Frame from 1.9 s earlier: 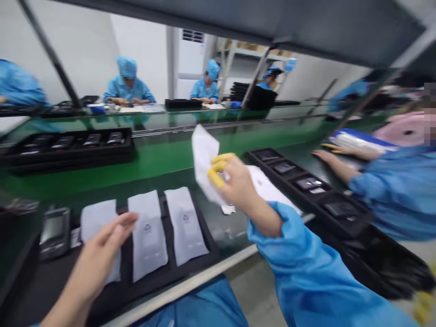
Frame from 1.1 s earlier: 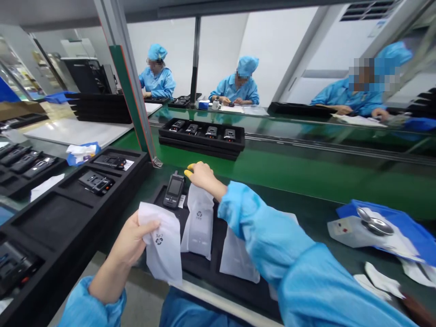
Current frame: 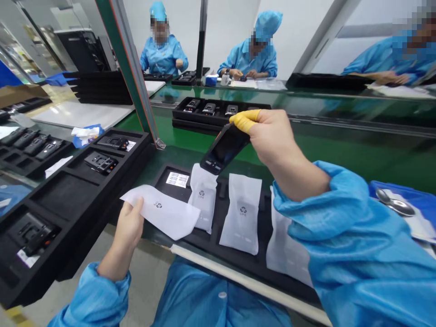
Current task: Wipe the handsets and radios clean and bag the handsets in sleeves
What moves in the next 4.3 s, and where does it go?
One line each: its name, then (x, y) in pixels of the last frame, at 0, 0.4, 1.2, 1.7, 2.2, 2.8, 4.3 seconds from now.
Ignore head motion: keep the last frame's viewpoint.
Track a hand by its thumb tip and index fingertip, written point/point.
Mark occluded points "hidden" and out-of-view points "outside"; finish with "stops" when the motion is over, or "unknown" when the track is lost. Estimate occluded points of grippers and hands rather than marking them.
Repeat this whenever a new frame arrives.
white sleeve with recycling logo: (163, 211) (165, 214) (192, 214) (197, 219) (190, 219) (211, 233) (191, 228)
black handset with screen: (225, 149) (241, 164) (262, 148) (239, 154) (236, 162) (225, 163) (228, 175)
left hand: (143, 193)/(141, 191) (176, 220)/(191, 202) (202, 190)/(194, 194) (200, 190)/(191, 194) (193, 196)/(188, 200) (208, 201)/(199, 212) (206, 197)/(194, 208)
right hand: (231, 122)/(229, 122) (246, 134)/(244, 138) (280, 91)/(272, 101) (259, 102)/(247, 109) (237, 120)/(224, 122) (229, 116)/(220, 120) (221, 133)/(212, 137)

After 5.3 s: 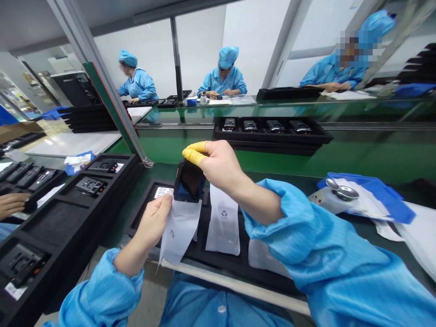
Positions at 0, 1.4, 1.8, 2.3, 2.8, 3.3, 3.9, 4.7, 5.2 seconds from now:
white sleeve with recycling logo: (177, 233) (182, 226) (186, 227) (189, 219) (199, 216) (203, 218) (205, 211) (203, 187) (178, 186)
black handset with screen: (189, 182) (195, 191) (207, 181) (210, 174) (221, 166) (221, 173) (220, 175) (205, 185) (177, 191)
left hand: (172, 194)/(176, 211) (181, 180)/(191, 182) (192, 198)/(194, 186) (187, 177)/(192, 177) (197, 181)/(193, 169) (212, 189)/(189, 162) (206, 173)/(204, 174) (202, 162)/(196, 168) (160, 155)/(160, 164)
right hand: (183, 155)/(179, 156) (189, 165)/(188, 166) (206, 147)/(205, 151) (212, 142)/(210, 145) (228, 129)/(225, 134) (219, 141)/(217, 144) (216, 147)/(214, 149) (205, 168)/(200, 165) (210, 165)/(206, 147)

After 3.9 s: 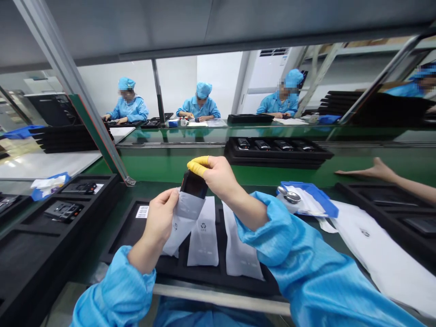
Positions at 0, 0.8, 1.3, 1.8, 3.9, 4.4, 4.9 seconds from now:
white sleeve with recycling logo: (182, 223) (184, 199) (157, 201) (136, 220) hidden hidden hidden
black handset with screen: (193, 189) (181, 199) (155, 205) (137, 224) hidden hidden hidden
black foam tray: (189, 248) (189, 248) (189, 248) (189, 248) hidden (265, 159) (265, 159)
black foam tray: (395, 216) (395, 216) (395, 216) (395, 216) (395, 216) outside hidden
black radio with belt clip: hidden hidden hidden hidden (410, 193) (410, 193) outside
left hand: (181, 188)/(181, 189) (177, 178)/(173, 184) (140, 175)/(141, 182) (142, 182)/(136, 180) unknown
right hand: (188, 166)/(187, 167) (180, 183)/(176, 181) (184, 181)/(182, 166) (227, 195)/(223, 188) (285, 277)/(275, 266) outside unknown

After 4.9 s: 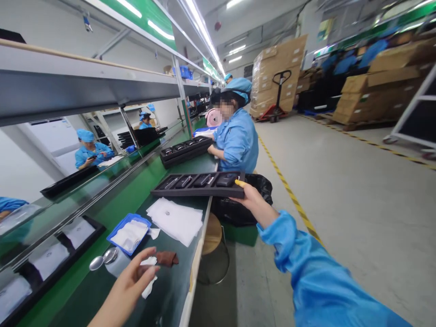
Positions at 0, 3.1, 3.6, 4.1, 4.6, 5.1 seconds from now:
black radio with belt clip: (204, 181) outside outside outside outside outside
black radio with belt clip: (227, 180) outside outside outside outside outside
right hand: (236, 179)/(232, 180) outside outside outside outside outside

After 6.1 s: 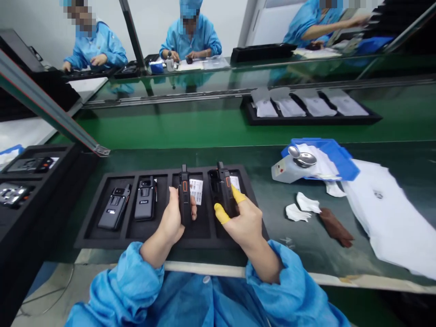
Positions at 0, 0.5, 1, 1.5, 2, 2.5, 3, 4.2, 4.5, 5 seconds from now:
black radio with belt clip: (185, 196) (184, 198) (184, 193) (190, 204) (177, 195) (189, 196) (193, 194) (189, 190) (192, 183) (192, 183)
black radio with belt clip: (223, 190) (219, 192) (221, 188) (220, 197) (237, 188) (240, 189) (237, 190) (236, 187) (227, 179) (223, 175)
left hand: (174, 183)/(191, 195) (195, 199)/(191, 197) (202, 205)/(185, 189) (192, 204)/(181, 198) (174, 191)/(180, 187) (200, 216)/(168, 175) (204, 216)/(169, 176) (188, 191)/(179, 172) (199, 175)/(194, 172) (196, 188)/(187, 171)
right hand: (220, 204)/(225, 183) (221, 203)/(224, 183) (222, 203)/(223, 184) (221, 205)/(219, 189) (244, 198)/(236, 181) (246, 198)/(241, 189) (246, 198)/(237, 189) (241, 194)/(237, 180) (224, 185)/(225, 166) (228, 186)/(227, 166)

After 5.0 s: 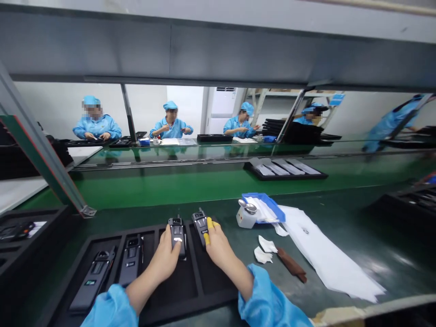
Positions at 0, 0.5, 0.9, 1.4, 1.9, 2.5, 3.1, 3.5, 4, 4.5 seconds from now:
black radio with belt clip: (93, 280) (99, 272) (98, 274) (92, 267) (94, 259) (104, 258) (106, 260) (102, 270) (110, 260) (109, 264)
black radio with belt clip: (132, 259) (132, 259) (129, 262) (123, 257) (121, 255) (141, 245) (143, 249) (144, 249) (148, 249) (168, 241)
left hand: (181, 240)/(172, 226) (107, 270)/(97, 251) (97, 286)/(92, 263) (91, 275)/(79, 260) (103, 272)/(101, 258) (112, 271)/(108, 256) (115, 275)/(109, 255) (104, 259)/(112, 256) (115, 266)/(118, 252) (105, 269)/(111, 248)
right hand: (206, 237)/(204, 219) (160, 274)/(156, 253) (122, 284)/(141, 257) (113, 282)/(128, 250) (111, 276)/(118, 259) (133, 270)/(139, 240) (138, 273)/(144, 242) (143, 274)/(144, 241) (153, 259)/(151, 234) (169, 239)/(162, 238)

